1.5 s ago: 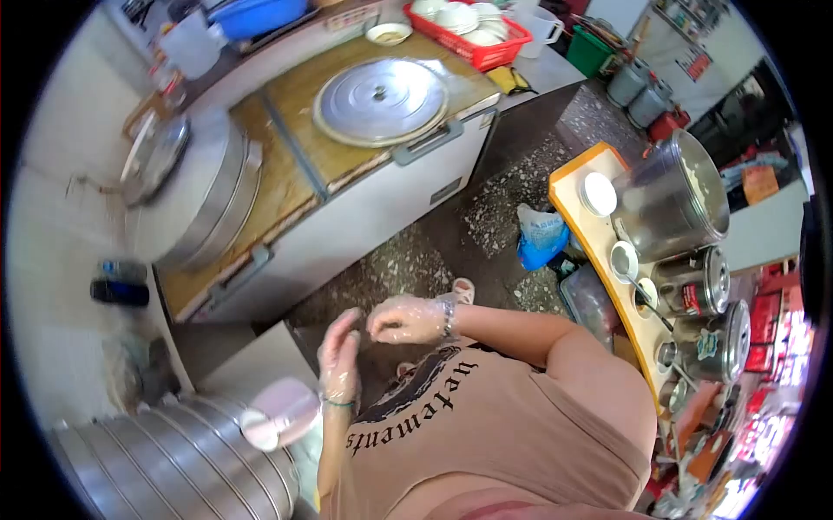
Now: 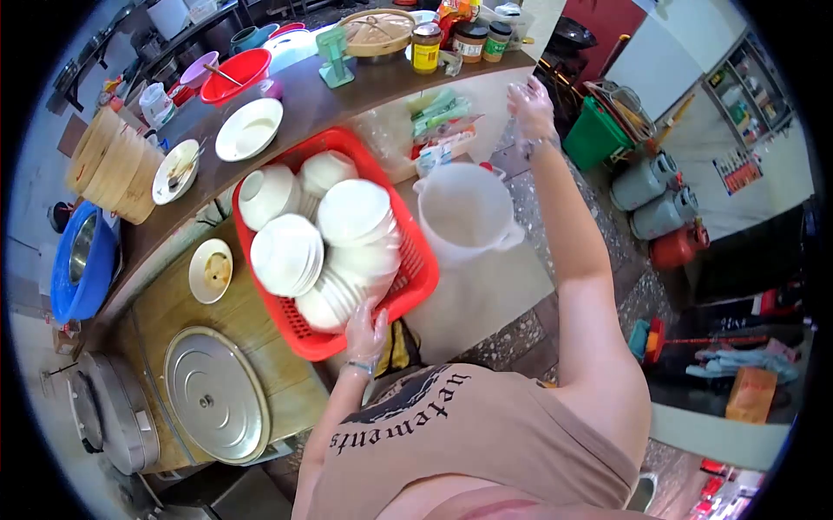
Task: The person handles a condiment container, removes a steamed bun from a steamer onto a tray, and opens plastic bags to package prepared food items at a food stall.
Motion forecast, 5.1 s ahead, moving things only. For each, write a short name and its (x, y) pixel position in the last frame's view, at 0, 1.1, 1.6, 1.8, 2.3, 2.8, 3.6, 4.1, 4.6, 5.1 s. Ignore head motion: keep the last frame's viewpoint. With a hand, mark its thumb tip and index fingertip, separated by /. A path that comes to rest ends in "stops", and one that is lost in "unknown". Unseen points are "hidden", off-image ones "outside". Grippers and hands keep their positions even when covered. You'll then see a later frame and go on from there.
green-labeled condiment jar: (496, 44) (473, 110) outside outside outside outside stops
black jar lid: (500, 27) hidden outside outside hidden hidden hidden hidden hidden hidden
left hand: (383, 313)/(374, 300) (376, 298)/(366, 289) outside outside outside outside outside outside outside outside
right hand: (507, 85)/(525, 79) (462, 87)/(460, 60) (293, 518)/(261, 502) outside outside outside outside stops

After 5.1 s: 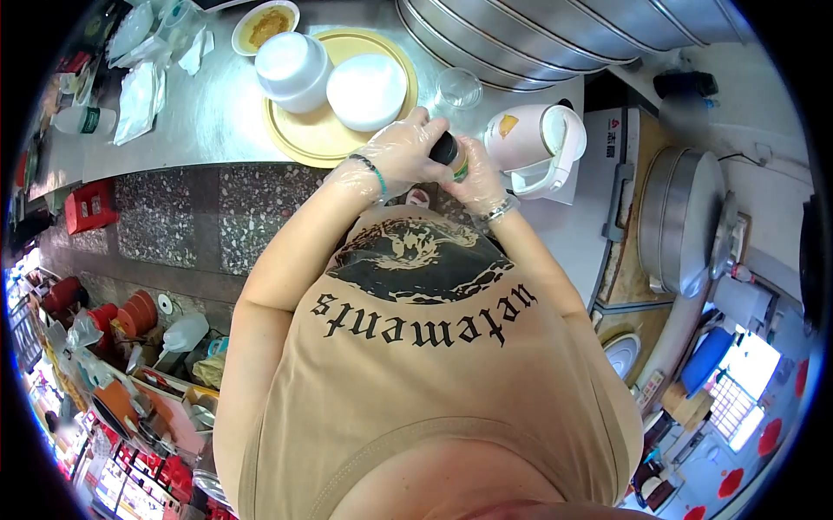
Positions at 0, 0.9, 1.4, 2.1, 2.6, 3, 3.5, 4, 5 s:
green-labeled condiment jar: (457, 161) (490, 106) (481, 102) (483, 102) (487, 107) (466, 156) (477, 156) (528, 205) (452, 200)
black jar lid: (442, 148) (406, 159) (401, 171) (402, 170) (404, 153) (462, 136) (461, 127) (492, 190) (412, 190)
left hand: (439, 175)/(445, 129) (424, 172)/(403, 148) (420, 183)/(397, 161) (422, 182)/(398, 160) (422, 169)/(401, 136) (478, 156)/(466, 111) (482, 153)/(466, 119) (510, 215)/(533, 155) (435, 201)/(419, 159)
right hand: (440, 178)/(458, 138) (475, 123)/(502, 102) (469, 121)/(498, 106) (471, 119)/(500, 107) (462, 122)/(491, 105) (443, 170)/(467, 120) (459, 176)/(478, 122) (537, 196)/(471, 144) (537, 175)/(540, 177)

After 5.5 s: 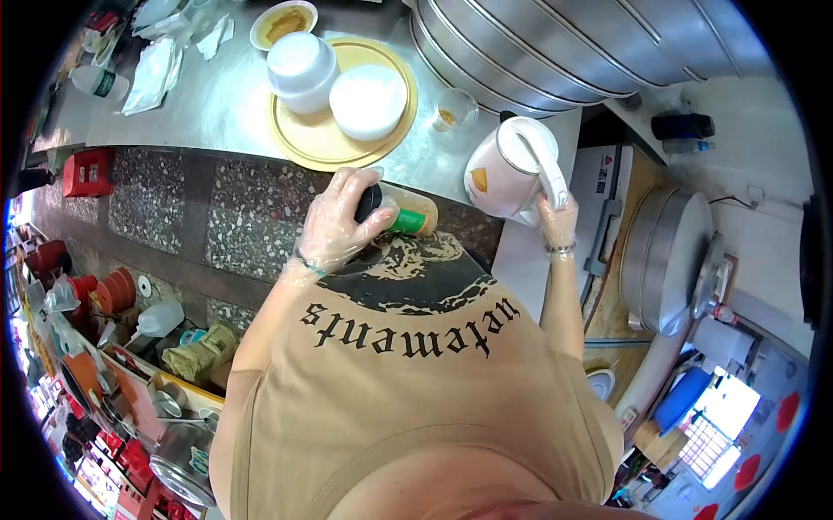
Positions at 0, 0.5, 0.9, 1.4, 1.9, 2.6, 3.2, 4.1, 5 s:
green-labeled condiment jar: (407, 213) (391, 221) (388, 223) (404, 224) (404, 226) (408, 227) (407, 228) (402, 223) hidden
black jar lid: (368, 203) (352, 213) (348, 216) (365, 214) (364, 217) (368, 217) (368, 217) (362, 213) hidden
left hand: (392, 214)/(376, 177) (374, 221)/(358, 185) (372, 223)/(355, 187) (385, 223)/(372, 187) (389, 225)/(373, 188) (392, 227)/(376, 191) (392, 227)/(376, 191) (386, 220)/(368, 186) unknown
right hand: (539, 197)/(545, 192) (538, 173)/(541, 162) (541, 165)/(540, 152) (542, 164)/(539, 152) (546, 162)/(544, 150) (545, 162)/(544, 152) (543, 160)/(541, 147) stops

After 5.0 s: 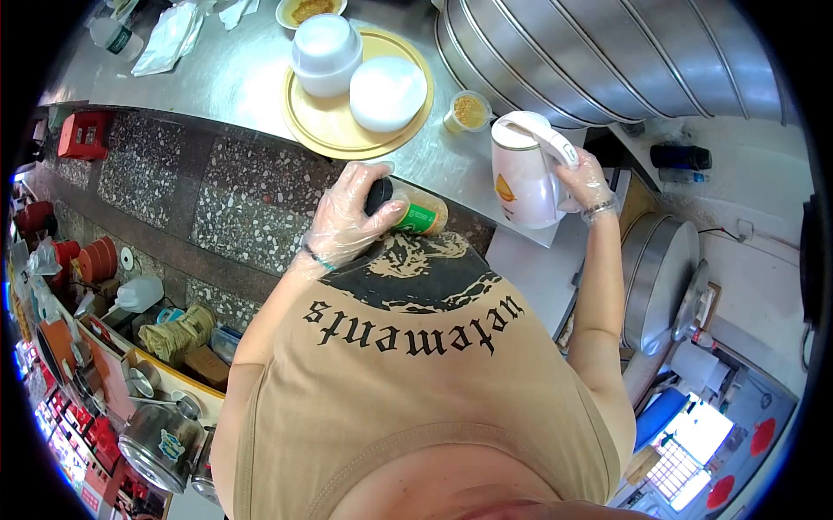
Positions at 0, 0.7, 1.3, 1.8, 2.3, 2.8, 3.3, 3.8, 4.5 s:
green-labeled condiment jar: hidden (427, 203) (466, 175) (476, 372) (473, 457) (466, 505) outside outside outside
black jar lid: hidden (388, 183) (435, 140) (480, 352) (493, 447) (482, 502) outside outside hidden
right hand: (555, 168)/(554, 156) (543, 195)/(551, 188) (546, 227)/(563, 207) (496, 248)/(465, 228) (473, 463)/(478, 451) (464, 505)/(468, 496) outside outside outside

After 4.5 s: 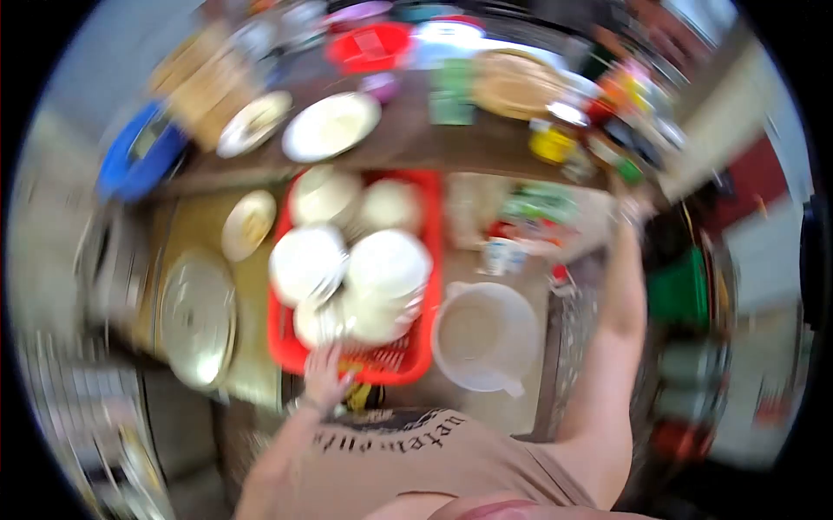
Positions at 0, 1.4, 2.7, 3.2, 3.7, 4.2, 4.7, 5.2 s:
left hand: (353, 376)/(339, 346) (150, 481)/(152, 477) outside unknown
right hand: (617, 176)/(645, 178) (154, 505)/(157, 507) outside unknown

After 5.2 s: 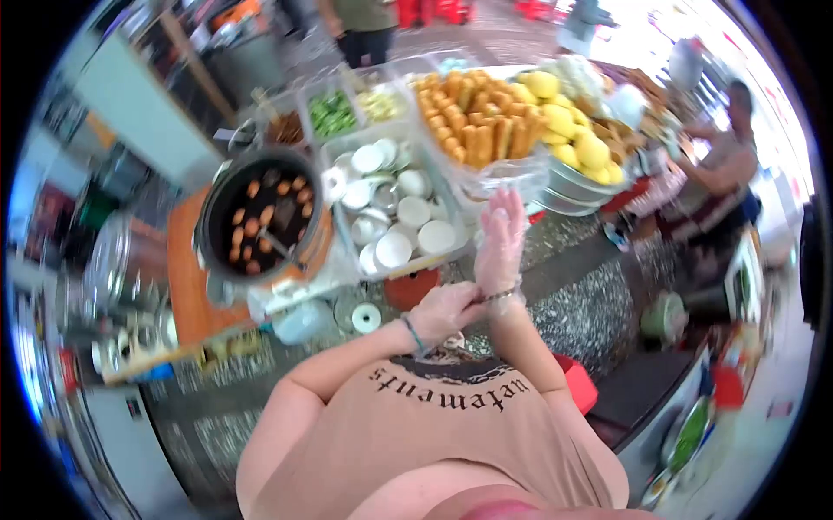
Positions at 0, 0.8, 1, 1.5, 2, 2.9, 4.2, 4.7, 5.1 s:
left hand: (489, 312)/(484, 299) (383, 226)/(413, 214) (355, 224)/(380, 209) (337, 240)/(359, 229) (351, 284)/(368, 280) (317, 314)/(334, 312) (323, 301)/(341, 303) (366, 281)/(384, 276) (424, 263)/(459, 263)
right hand: (504, 215)/(515, 192) (418, 259)/(394, 261) (401, 311)/(390, 311) (404, 313)/(408, 314) (454, 240)/(454, 238) (384, 242)/(383, 222) (383, 249)/(385, 238) (378, 296)/(380, 312) (432, 256)/(383, 249)

